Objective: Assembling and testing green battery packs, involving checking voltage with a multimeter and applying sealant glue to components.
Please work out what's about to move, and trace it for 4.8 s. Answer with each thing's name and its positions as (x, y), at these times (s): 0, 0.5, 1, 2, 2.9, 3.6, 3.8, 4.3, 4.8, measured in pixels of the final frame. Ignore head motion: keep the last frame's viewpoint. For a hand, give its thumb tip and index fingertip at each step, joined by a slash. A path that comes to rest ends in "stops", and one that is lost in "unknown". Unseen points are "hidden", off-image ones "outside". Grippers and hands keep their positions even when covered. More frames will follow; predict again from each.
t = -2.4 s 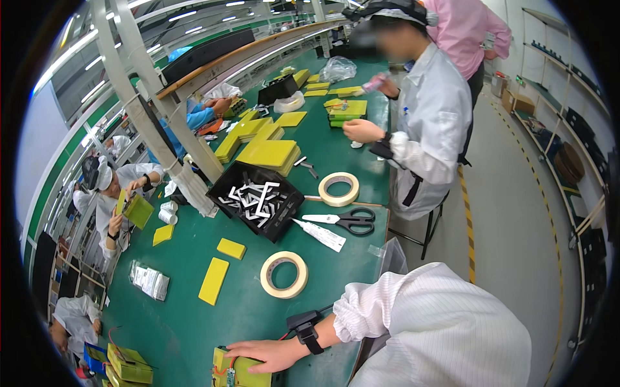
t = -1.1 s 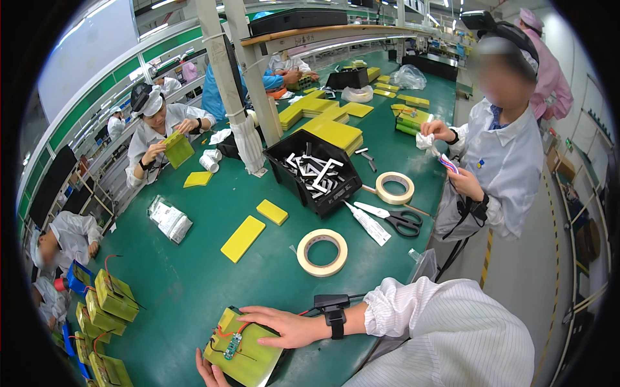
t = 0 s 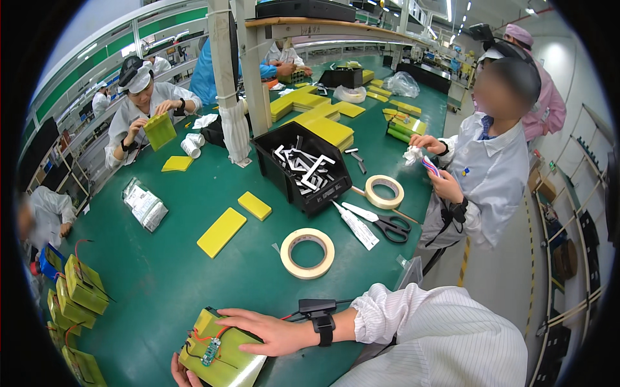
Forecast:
left hand: (190, 370)/(176, 356) (187, 370)/(177, 357) (187, 371)/(180, 358) (173, 370)/(174, 359) (180, 367)/(177, 357) (179, 365)/(177, 356) (180, 365)/(178, 356) (183, 360)/(183, 351) (186, 342)/(186, 334)

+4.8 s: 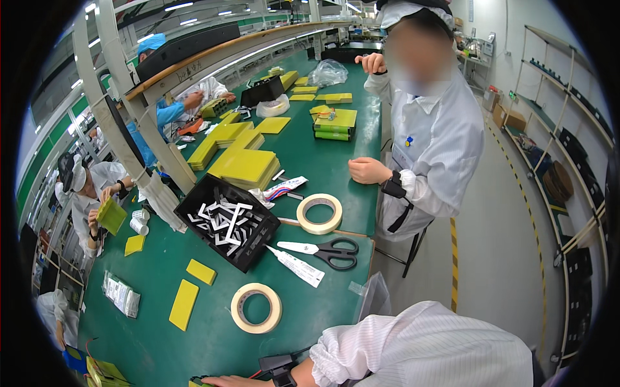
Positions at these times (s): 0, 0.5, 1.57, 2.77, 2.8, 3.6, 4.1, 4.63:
white Kafuter glue tube: (287, 188) (287, 188) (287, 188) (287, 188) (287, 188) (287, 188) (269, 198) (273, 177)
right hand: outside outside outside outside/(201, 380) outside/(200, 379) (277, 176)/(274, 160) (283, 184)/(283, 182) (287, 172)/(289, 164)

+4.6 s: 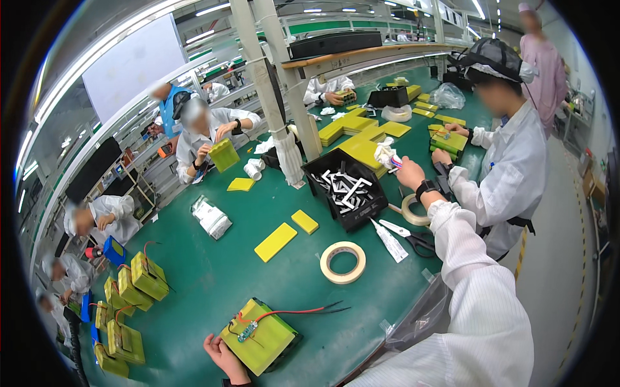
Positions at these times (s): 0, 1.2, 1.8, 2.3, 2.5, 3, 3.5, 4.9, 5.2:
white Kafuter glue tube: (396, 164) (284, 298) (249, 361) (261, 362) (264, 361) (270, 362) (221, 384) (198, 274) (204, 276)
left hand: (221, 342)/(211, 335) (213, 349)/(202, 343) (243, 372)/(232, 352) (271, 370)/(250, 356) (270, 372)/(250, 355) (287, 361)/(268, 348) (287, 347)/(262, 328) (246, 342)/(238, 331) (246, 342)/(238, 330)
right hand: (400, 169)/(403, 164) (326, 285)/(313, 262) (285, 331)/(279, 325) (283, 319)/(282, 333) (282, 323)/(284, 334) (294, 315)/(294, 329) (286, 304)/(269, 323) (234, 276)/(238, 281) (234, 284)/(238, 287)

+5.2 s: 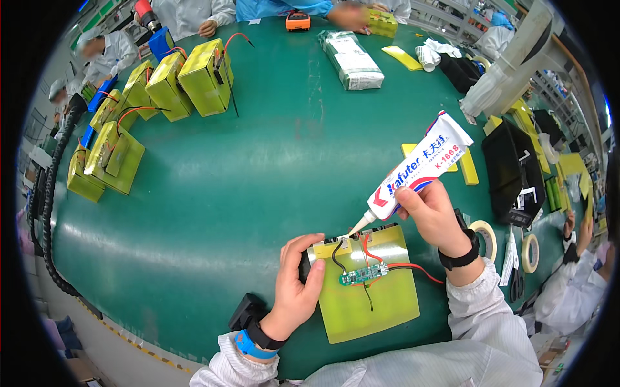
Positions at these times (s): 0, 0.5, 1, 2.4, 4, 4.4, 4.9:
white Kafuter glue tube: (419, 168) (407, 172) (407, 172) (404, 171) (412, 162) stops
right hand: (397, 190)/(388, 192) (382, 197)/(374, 200) (380, 198)/(374, 202) (378, 198)/(372, 201) (394, 183)/(390, 183) stops

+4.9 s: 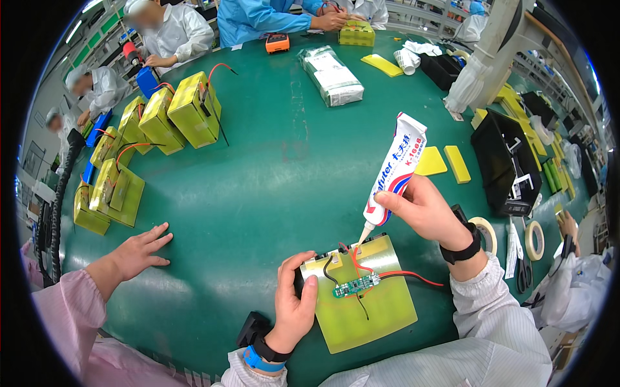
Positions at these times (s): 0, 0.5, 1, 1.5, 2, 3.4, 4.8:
white Kafuter glue tube: (395, 170) (394, 171) (393, 171) (391, 172) (393, 172) (389, 214) (393, 217)

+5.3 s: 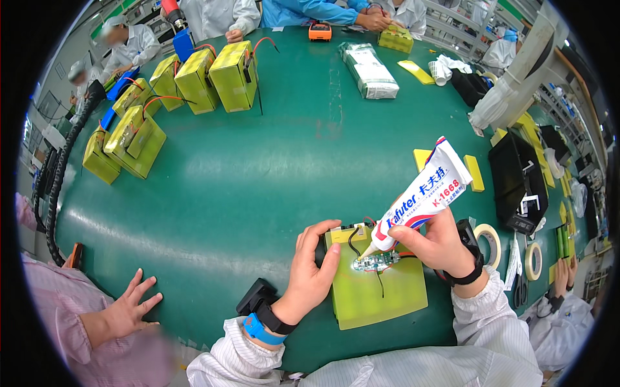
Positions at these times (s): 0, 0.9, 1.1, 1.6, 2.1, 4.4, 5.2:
white Kafuter glue tube: (422, 195) (420, 194) (417, 197) (418, 198) (424, 194) (429, 189) (425, 157)
yellow-green battery pack with circuit board and wires: (377, 275) (377, 276) (377, 276) (377, 276) (376, 275) (376, 275) (354, 265)
right hand: (390, 231)/(387, 226) (394, 230)/(390, 224) (391, 234)/(387, 227) (392, 235)/(390, 226) (398, 230)/(393, 220) (403, 227)/(404, 218) (415, 160)/(398, 176)

